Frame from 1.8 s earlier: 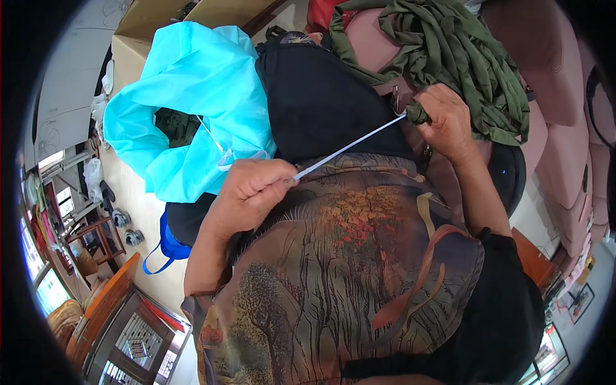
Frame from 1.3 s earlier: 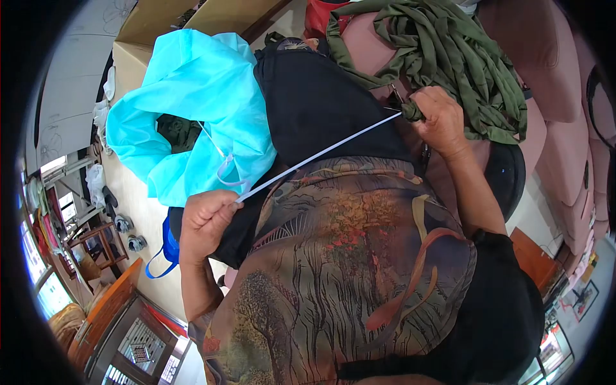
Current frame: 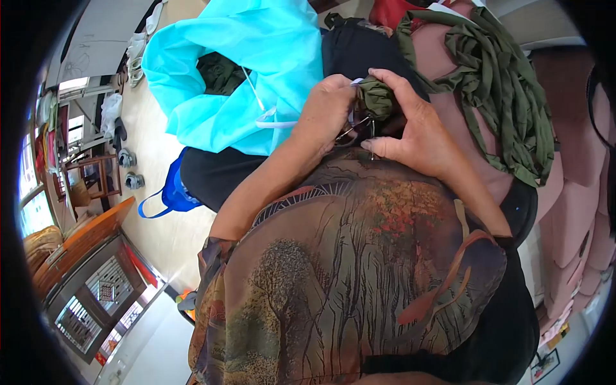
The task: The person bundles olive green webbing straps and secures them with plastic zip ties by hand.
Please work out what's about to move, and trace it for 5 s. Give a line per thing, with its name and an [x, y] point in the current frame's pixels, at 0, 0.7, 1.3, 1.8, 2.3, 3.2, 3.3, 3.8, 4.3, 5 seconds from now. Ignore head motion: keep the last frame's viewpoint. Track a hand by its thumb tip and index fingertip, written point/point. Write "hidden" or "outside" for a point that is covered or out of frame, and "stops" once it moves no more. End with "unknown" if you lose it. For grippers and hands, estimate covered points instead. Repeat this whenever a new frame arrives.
white elastic band: [357, 82] [391, 87] [393, 107] [409, 99] [412, 86] [375, 111] [373, 114] [413, 120] [442, 133] [463, 154]
gathered olive green scrunchie: [375, 98] [452, 93] [481, 102] [487, 124] [499, 124] [478, 126] [476, 126] [462, 127] stops
black binder clip: [362, 125] [467, 104] [489, 115] [498, 134] [503, 138] [484, 142] [481, 142] [470, 145] stops
thin metal threading rod: [254, 91] [262, 90] hidden hidden hidden [264, 81] [265, 81] [275, 81] [288, 81] [424, 113]
left hand: [355, 88]/[361, 95] [348, 78]/[352, 88] [336, 123]/[327, 121] [323, 84]/[308, 111] [324, 73]/[322, 86] [315, 119]/[322, 114] [313, 115]/[320, 110] [307, 110]/[306, 106] [385, 126]/[386, 120] [416, 114]/[414, 105]
right hand: [373, 142]/[378, 71] [474, 113]/[470, 93] [494, 126]/[498, 104] [502, 148]/[506, 125] [506, 146]/[517, 123] [417, 114]/[421, 102] [416, 115]/[425, 108] [493, 147]/[499, 149] [487, 130]/[491, 112] [431, 128]/[433, 113]

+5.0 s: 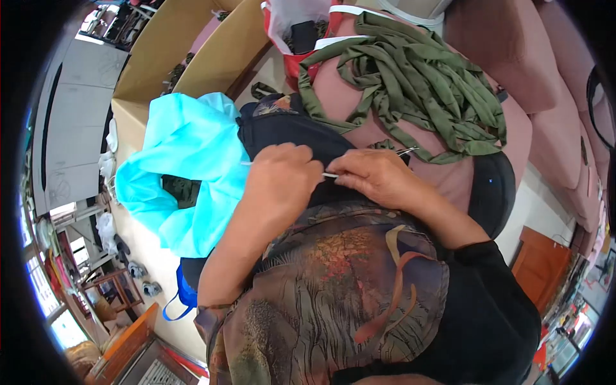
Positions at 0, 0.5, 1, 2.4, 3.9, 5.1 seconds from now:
white elastic band: [388, 182] [409, 183] [407, 182] hidden hidden hidden
thin metal threading rod: [325, 174] [360, 115] [363, 108] [285, 153] [278, 176] [282, 166]
long olive green fabric tube: [310, 98] [310, 98] [305, 81] [234, 157] [215, 167] [209, 155]
left hand: [318, 180]/[311, 176] [296, 89]/[286, 93] [293, 65]/[298, 67] [252, 170]/[212, 159] [200, 157]/[206, 142] [228, 173]/[208, 130]
right hand: [339, 182]/[335, 168] [391, 151]/[380, 147] [392, 146]/[382, 144] [327, 183]/[320, 179] [325, 197]/[319, 191] [328, 190]/[324, 184]

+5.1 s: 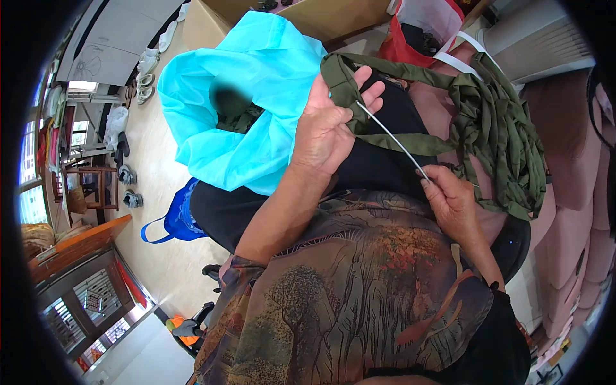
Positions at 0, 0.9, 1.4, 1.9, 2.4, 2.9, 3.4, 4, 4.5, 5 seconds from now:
white elastic band: hidden hidden [469, 209] [472, 210] [472, 221] [453, 203] [432, 184] [436, 176] [443, 181] [435, 186]
thin metal threading rod: [393, 139] [395, 138] [409, 135] hidden hidden hidden hidden hidden hidden hidden
long olive green fabric tube: [342, 85] [345, 84] [378, 99] [435, 101] [440, 70] [384, 126] [397, 140] [403, 138] [406, 134] [394, 132]
left hand: [352, 114]/[343, 62] [360, 116]/[344, 59] [388, 132]/[385, 85] [416, 108]/[420, 93] outside [342, 116]/[352, 135] [392, 125]/[389, 138] [386, 110]/[384, 122] [409, 125]/[400, 138] [366, 92]/[364, 110]
right hand: [425, 182]/[425, 175] [428, 182]/[427, 172] [421, 161]/[421, 149] [470, 168]/[463, 151] [478, 210]/[472, 195] [429, 184]/[428, 167] [430, 187]/[431, 153] [427, 176]/[429, 139] [448, 159]/[452, 131] [427, 187]/[430, 173]

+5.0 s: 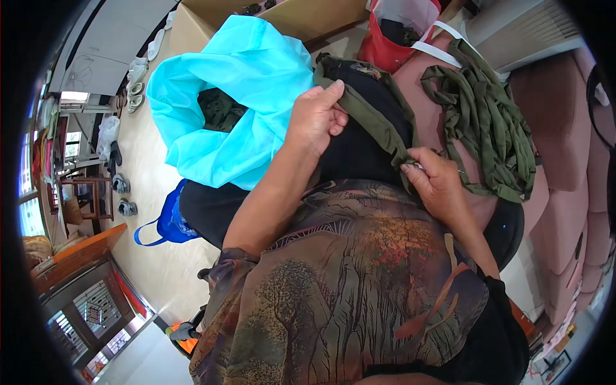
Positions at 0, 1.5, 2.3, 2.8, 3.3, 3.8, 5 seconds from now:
white elastic band: [414, 166] [407, 137] [430, 191] [436, 171] [442, 151] [445, 162] [397, 129]
long olive green fabric tube: [368, 116] [389, 107] [359, 110] [372, 115] [371, 119] [434, 76] [357, 134]
left hand: [338, 80]/[339, 98] [378, 85]/[369, 98] [315, 54]/[312, 67] [353, 97]/[361, 120] [387, 139]/[382, 157] [386, 111]/[372, 102] [300, 125]/[306, 135]
right hand: [405, 167]/[407, 153] [411, 137]/[409, 128] [434, 169]/[433, 155] [406, 154]/[403, 139] [422, 184]/[413, 154] [482, 134]/[465, 105] [415, 176]/[402, 162]

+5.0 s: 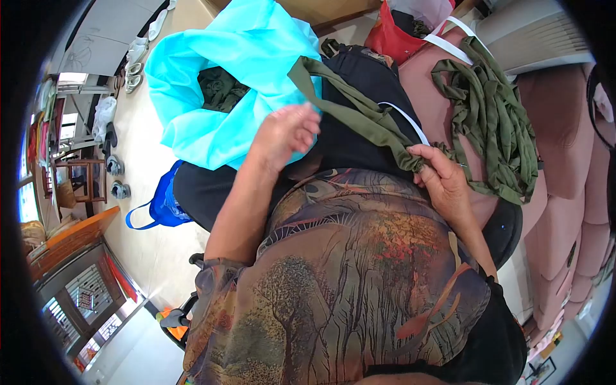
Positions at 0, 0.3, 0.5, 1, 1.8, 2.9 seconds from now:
white elastic band: [408, 118] [407, 121] [395, 113] [398, 115] [402, 112] [410, 122]
gathered olive green scrunchie: [445, 152] [445, 152] [445, 152] [445, 152] hidden [437, 134]
long olive green fabric tube: [366, 120] [364, 119] [356, 111] [357, 114] [357, 105] [338, 60]
left hand: [306, 107]/[312, 118] [329, 98]/[329, 119] [378, 141]/[368, 155] [329, 90]/[332, 108] [324, 83]/[331, 100] [278, 15]/[291, 33]
right hand: [423, 168]/[411, 152] [412, 172]/[402, 149] [403, 166]/[395, 131] [403, 164]/[396, 129] [398, 162]/[382, 135] [437, 145]/[441, 146]

